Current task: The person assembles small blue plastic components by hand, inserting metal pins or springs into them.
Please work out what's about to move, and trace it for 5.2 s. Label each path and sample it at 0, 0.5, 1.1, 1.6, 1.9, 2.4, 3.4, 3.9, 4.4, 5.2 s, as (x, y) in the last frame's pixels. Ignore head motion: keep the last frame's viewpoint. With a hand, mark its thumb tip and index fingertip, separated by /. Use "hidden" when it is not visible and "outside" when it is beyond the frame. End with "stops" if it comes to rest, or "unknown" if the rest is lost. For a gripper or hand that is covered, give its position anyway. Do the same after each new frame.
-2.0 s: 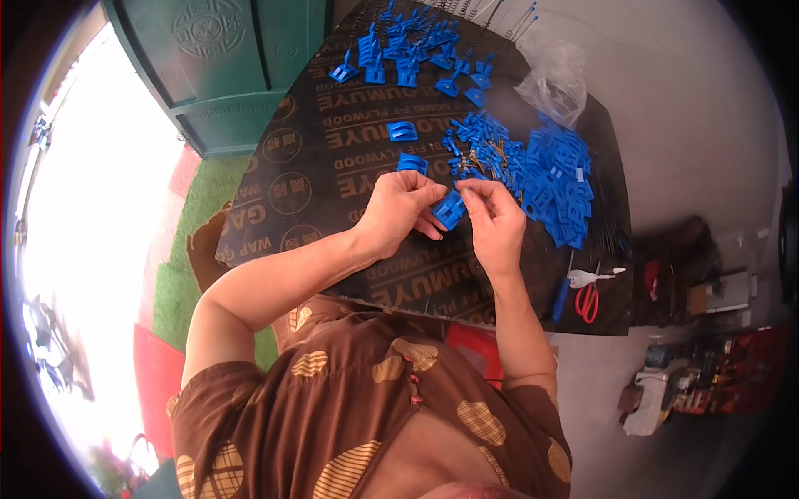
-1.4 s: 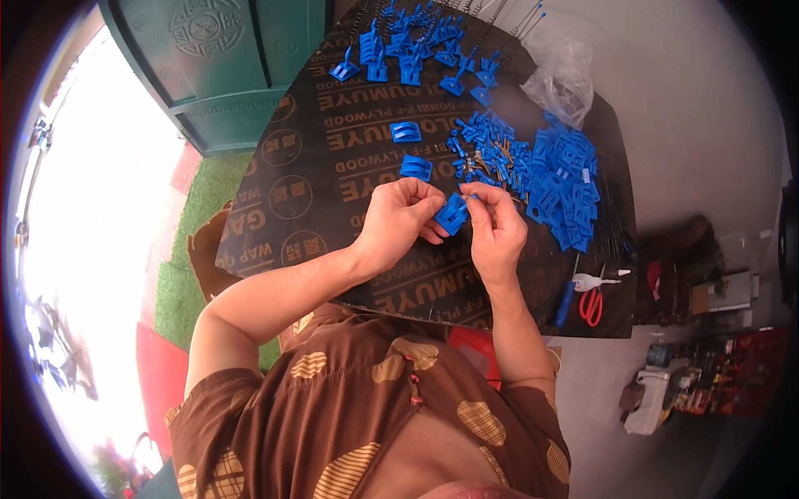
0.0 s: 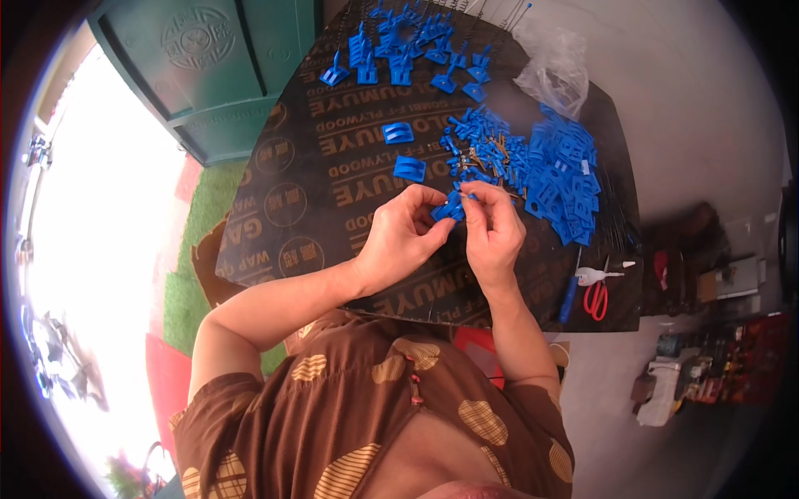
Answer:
right hand: (466, 199)/(470, 190) (465, 200)/(469, 191) (463, 203)/(468, 193) (463, 204)/(465, 189) (457, 211)/(461, 182) (455, 213)/(460, 181) (459, 220)/(466, 189) stops

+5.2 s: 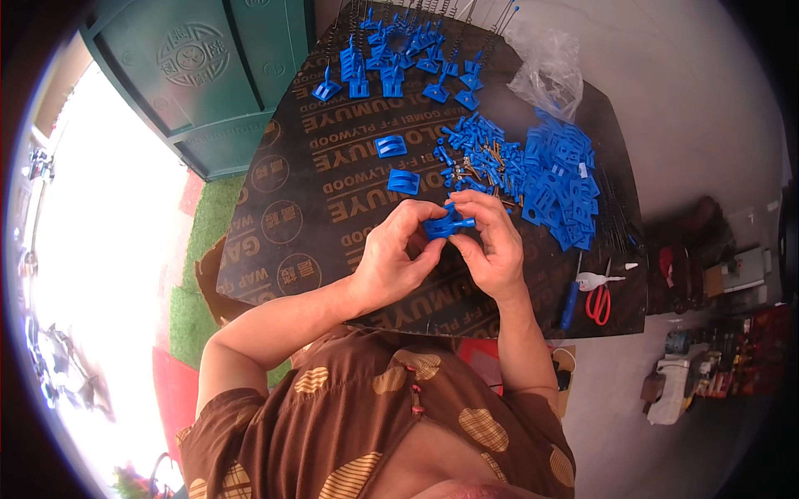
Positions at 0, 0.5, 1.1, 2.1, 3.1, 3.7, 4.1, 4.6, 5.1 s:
right hand: (451, 235)/(459, 207) (450, 235)/(459, 206) (451, 237)/(459, 204) (459, 229)/(460, 194) (447, 234)/(460, 185) (465, 215)/(461, 206) (460, 219)/(463, 212) (466, 223)/(467, 213) (466, 225)/(467, 213)

